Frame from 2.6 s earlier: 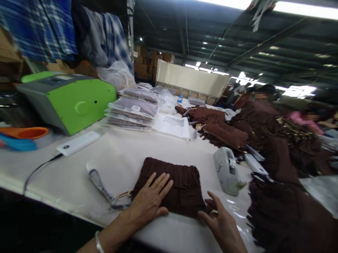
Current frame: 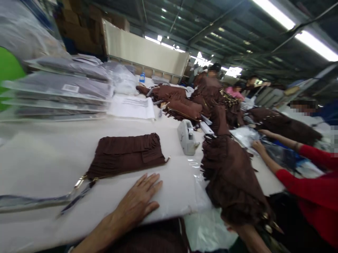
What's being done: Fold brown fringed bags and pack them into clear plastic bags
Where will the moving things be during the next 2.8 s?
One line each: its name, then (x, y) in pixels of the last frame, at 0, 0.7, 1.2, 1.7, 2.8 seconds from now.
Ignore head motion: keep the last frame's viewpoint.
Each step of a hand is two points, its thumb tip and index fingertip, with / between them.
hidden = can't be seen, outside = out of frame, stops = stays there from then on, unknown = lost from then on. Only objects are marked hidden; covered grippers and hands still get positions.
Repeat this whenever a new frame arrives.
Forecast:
small clear printed plastic bag: hidden (145, 191) (133, 177) (124, 160) (132, 155)
left hand: (155, 203)/(163, 185) (143, 179)/(142, 192) (127, 169)/(126, 176) (126, 147)/(127, 155) outside/(30, 186)

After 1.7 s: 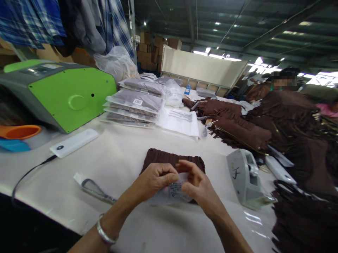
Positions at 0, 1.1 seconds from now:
small clear printed plastic bag: (173, 190) (176, 178)
left hand: (179, 175)/(175, 182) (86, 189)/(103, 177)
right hand: (183, 182)/(182, 166) (158, 195)/(155, 171)

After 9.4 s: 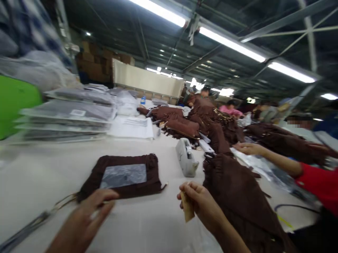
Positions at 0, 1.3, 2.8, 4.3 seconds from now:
kraft paper hang tag with string: (187, 204) outside (73, 239) (84, 218)
left hand: (123, 204)/(124, 201) (100, 216)/(108, 225) (62, 209)/(67, 207) (56, 226)/(63, 226)
right hand: (185, 185)/(181, 190) (97, 212)/(97, 213) (72, 202)/(74, 206) (75, 203)/(80, 207)

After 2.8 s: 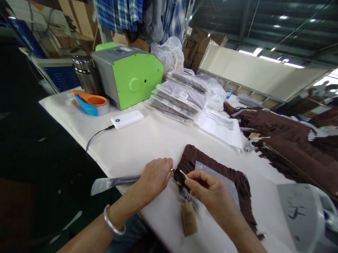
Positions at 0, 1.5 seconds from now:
kraft paper hang tag with string: (189, 219) (189, 200)
left hand: (168, 170)/(170, 170) (166, 181)/(170, 185)
right hand: (187, 180)/(185, 183) (179, 175)/(182, 182)

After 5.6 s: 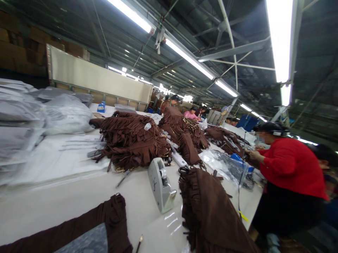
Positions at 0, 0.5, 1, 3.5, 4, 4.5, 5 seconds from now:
bunch of kraft hang tags with strings: hidden hidden hidden (172, 150) (149, 181) (144, 185) (143, 187)

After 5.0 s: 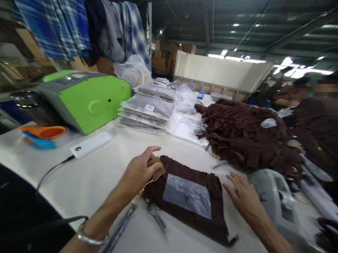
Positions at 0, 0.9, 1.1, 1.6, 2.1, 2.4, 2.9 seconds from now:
kraft paper hang tag with string: (157, 167) (165, 164) (166, 159) (165, 157) (170, 164) (169, 167) (170, 172)
left hand: (159, 163)/(160, 150) (97, 234)/(95, 244) outside outside/(131, 250) (153, 228)/(161, 226) (165, 211)/(169, 210) (164, 219)/(174, 217)
right hand: (225, 184)/(225, 177) (167, 164)/(166, 161) (167, 156)/(170, 153) (168, 154)/(169, 150) (172, 159)/(172, 157) (172, 164)/(173, 159) (176, 169)/(175, 161)

